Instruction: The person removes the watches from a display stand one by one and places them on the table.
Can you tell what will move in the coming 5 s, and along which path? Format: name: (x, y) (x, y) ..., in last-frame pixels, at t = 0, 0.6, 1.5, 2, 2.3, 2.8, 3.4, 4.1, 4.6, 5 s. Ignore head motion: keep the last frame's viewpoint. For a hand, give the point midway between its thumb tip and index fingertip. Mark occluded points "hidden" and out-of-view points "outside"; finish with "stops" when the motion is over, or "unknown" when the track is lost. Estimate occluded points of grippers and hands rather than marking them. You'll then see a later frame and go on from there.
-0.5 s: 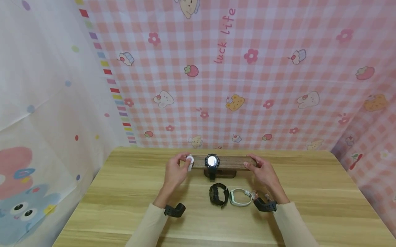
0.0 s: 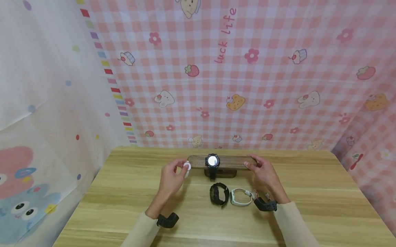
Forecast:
white watch with small round face: (187, 168) (193, 180) (201, 190) (202, 193) (202, 194) (198, 195) stops
left hand: (188, 162) (195, 172) (204, 185) (207, 188) (207, 189) (207, 184) (206, 160) (210, 155) (212, 158) (212, 158)

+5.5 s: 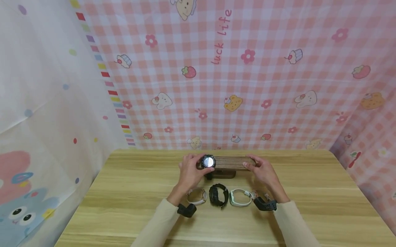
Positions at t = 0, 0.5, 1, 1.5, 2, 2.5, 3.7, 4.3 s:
black watch with large round face: (209, 163) (204, 163) (200, 163) (196, 163) (193, 163) (189, 163) (175, 176) (174, 187)
left hand: (208, 160) (205, 160) (200, 160) (197, 159) (194, 159) (190, 160) (178, 173) (177, 183)

